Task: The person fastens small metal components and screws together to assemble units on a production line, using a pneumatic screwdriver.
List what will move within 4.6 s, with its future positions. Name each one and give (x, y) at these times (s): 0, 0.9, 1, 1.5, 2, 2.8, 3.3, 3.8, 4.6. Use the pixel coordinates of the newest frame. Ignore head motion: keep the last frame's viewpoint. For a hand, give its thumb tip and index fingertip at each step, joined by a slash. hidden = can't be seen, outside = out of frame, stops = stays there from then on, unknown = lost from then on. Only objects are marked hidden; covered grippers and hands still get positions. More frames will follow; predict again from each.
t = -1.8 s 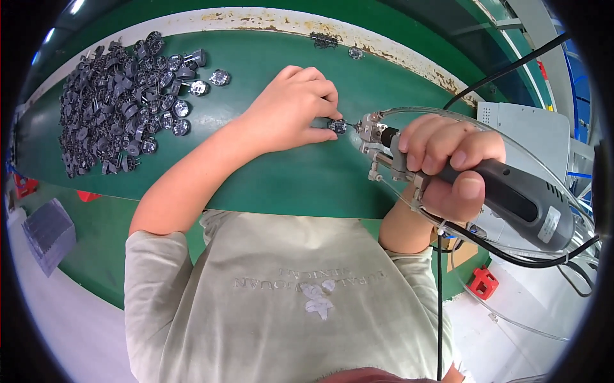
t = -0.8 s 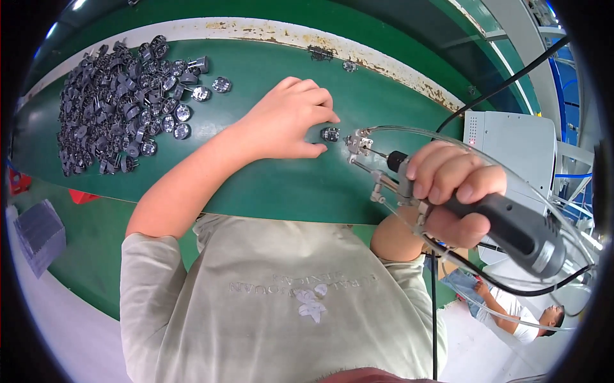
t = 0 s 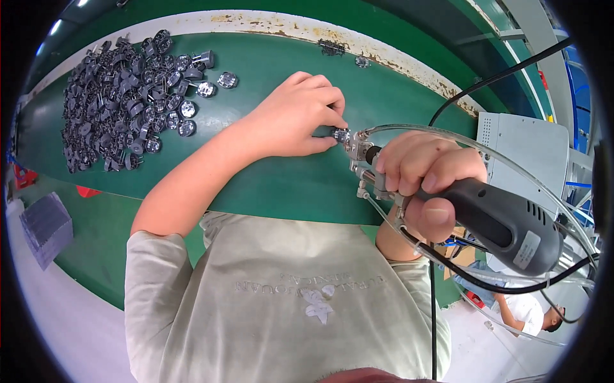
grey pneumatic screwdriver: (472, 206) (500, 210) (497, 210) (495, 208) (484, 206) (502, 226) (480, 213) (466, 212) (524, 224)
small black plug insert: (342, 135) outside stops
small black plug insert: hidden (297, 122) (297, 122) (319, 130) (342, 137) (342, 142) (343, 141) (340, 143) hidden
left hand: (326, 141)/(340, 128) (319, 8)/outside (322, 68)/(309, 47) (328, 138)/(332, 129) (327, 145)/(333, 127) (328, 146)/(332, 132) (326, 145)/(338, 130) (327, 145)/(339, 131) (335, 3)/outside
right hand: (404, 216)/(431, 182) (470, 222)/(471, 175) (478, 223)/(473, 177) (466, 231)/(473, 179) (457, 218)/(455, 176) (456, 236)/(458, 194) (454, 227)/(447, 188) (380, 201)/(411, 181) (460, 231)/(495, 194)

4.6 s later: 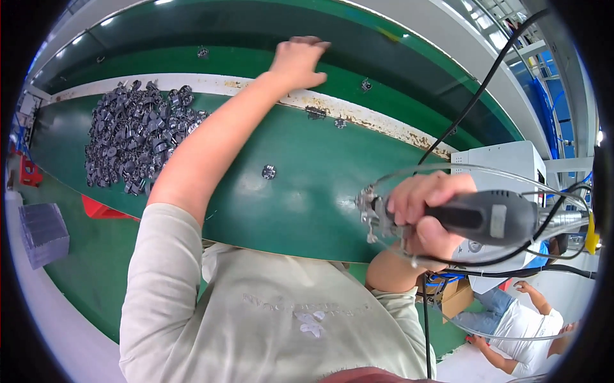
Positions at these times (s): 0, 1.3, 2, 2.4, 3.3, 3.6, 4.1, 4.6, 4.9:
grey pneumatic screwdriver: (462, 213) (422, 203) (439, 220) (422, 206) (405, 207) (410, 207) (414, 220) (408, 206) (404, 204)
small black plug insert: (366, 85) (316, 177) stops
left hand: (319, 72)/(325, 46) (310, 192)/(316, 179) (312, 191)/(319, 178) (309, 189)/(317, 177) (309, 190)/(318, 178) (311, 189)/(319, 177) (312, 191)/(306, 186) (310, 189)/(318, 174) (308, 189)/(316, 178)
right hand: (404, 228)/(430, 196) (406, 211)/(413, 188) (427, 235)/(440, 205) (406, 225)/(416, 195) (382, 223)/(394, 196) (394, 227)/(408, 196) (410, 247)/(420, 210) (397, 229)/(409, 195) (398, 226)/(398, 196)

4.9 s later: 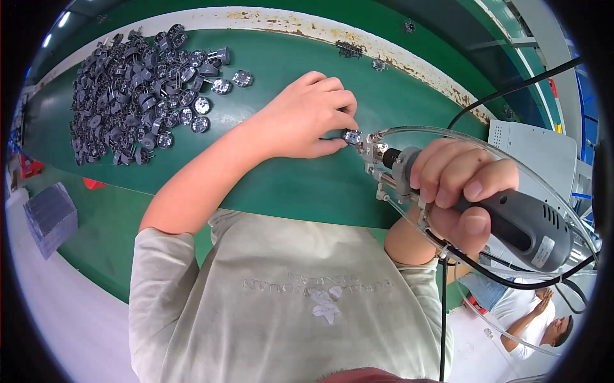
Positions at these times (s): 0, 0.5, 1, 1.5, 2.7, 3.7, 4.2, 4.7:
grey pneumatic screwdriver: (482, 206) (485, 203) (510, 221) (514, 216) (495, 207) (491, 205) (495, 215) (482, 213)
small black plug insert: (352, 137) (358, 140) outside outside stops
small black plug insert: (409, 26) (409, 26) (409, 26) (414, 36) (368, 137) (362, 146) (368, 139) (358, 135)
left hand: (337, 141)/(348, 128) (338, 141)/(348, 129) (306, 5)/outside (369, 41)/(374, 30) (342, 144)/(350, 127) (340, 143)/(349, 127) stops
right hand: (470, 235)/(474, 192) (399, 192)/(435, 178) (475, 231)/(495, 188) (499, 221)/(504, 185) (459, 217)/(475, 175) (413, 187)/(448, 168) (478, 239)/(480, 192) (436, 220)/(458, 187)

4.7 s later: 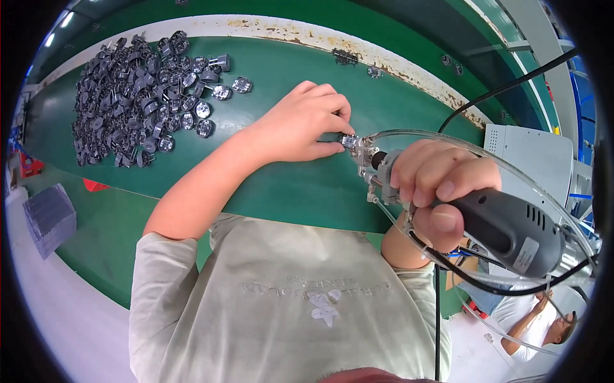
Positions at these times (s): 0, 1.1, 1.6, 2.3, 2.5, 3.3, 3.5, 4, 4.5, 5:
grey pneumatic screwdriver: (472, 213) (507, 205) (513, 210) (490, 201) (488, 202) (483, 201) (480, 204) (497, 223) (480, 215) (477, 212)
small black plug insert: (349, 141) outside stops
small black plug insert: (445, 59) (445, 59) (445, 53) (353, 141) (354, 139) (353, 138) (353, 140) (351, 140) (351, 144) (350, 133)
left hand: (334, 148)/(347, 134) (408, 50)/(407, 20) (421, 63)/(421, 50) (338, 149)/(347, 131) (340, 149)/(347, 133) (342, 149)/(348, 133) (342, 147)/(348, 132) (335, 146)/(348, 131) stops
right hand: (427, 221)/(448, 189) (467, 192)/(486, 169) (491, 204)/(496, 173) (467, 208)/(471, 171) (464, 211)/(470, 173) (457, 211)/(468, 176) (432, 184)/(444, 168) (477, 247)/(488, 205) (458, 232)/(461, 192) (425, 209)/(442, 187)

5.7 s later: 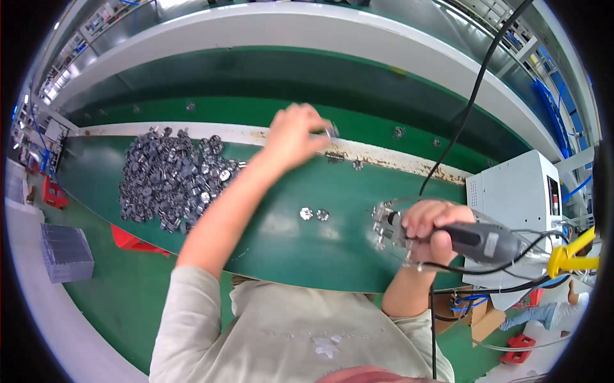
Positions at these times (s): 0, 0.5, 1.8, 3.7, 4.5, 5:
grey pneumatic screwdriver: (459, 237) (452, 238) (432, 243) (417, 236) (411, 240) (469, 234)
small black plug insert: (331, 132) (224, 116) stops
small black plug insert: (399, 132) (399, 132) hidden (328, 216) (329, 216) (350, 201)
left hand: (326, 143)/(325, 132) (366, 139)/(370, 118) (342, 229)/(342, 222) (332, 229)/(339, 216) (334, 229)/(341, 218) (322, 203)/(324, 191)
right hand: (435, 241)/(441, 219) (425, 244)/(436, 219) (431, 272)/(430, 238) (409, 251)/(409, 229) (377, 252)/(389, 235) (415, 240)/(434, 222)

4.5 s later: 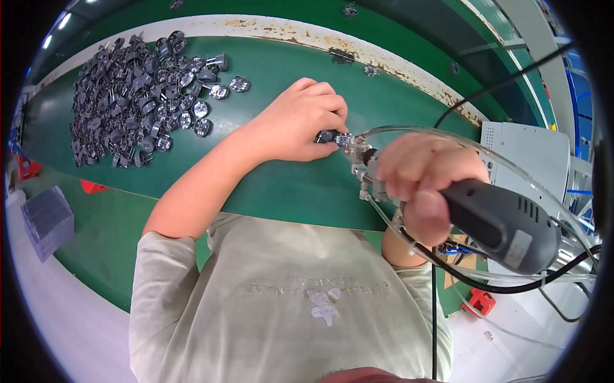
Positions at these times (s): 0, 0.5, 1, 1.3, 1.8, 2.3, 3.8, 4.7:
grey pneumatic screwdriver: (468, 206) (517, 209) (546, 222) (554, 212) (503, 201) (486, 201) (494, 228) (460, 197)
small black plug insert: (342, 140) (358, 116) (319, 7) (312, 3) outside stops
small black plug insert: (327, 136) (327, 136) (327, 136) (327, 136) (339, 134) (338, 137) (344, 142) (342, 142)
left hand: (328, 147)/(338, 133) (315, 113)/(319, 97) (293, 19)/outside (305, 6)/(310, 1) (334, 147)/(349, 121) (327, 147)/(339, 130) (330, 150)/(342, 134) (329, 148)/(337, 135)
right hand: (419, 213)/(432, 184) (468, 202)/(486, 180) (532, 216)/(530, 197) (541, 219)/(527, 184) (459, 184)/(480, 175) (473, 211)/(472, 179) (483, 243)/(491, 208) (380, 186)/(410, 176)

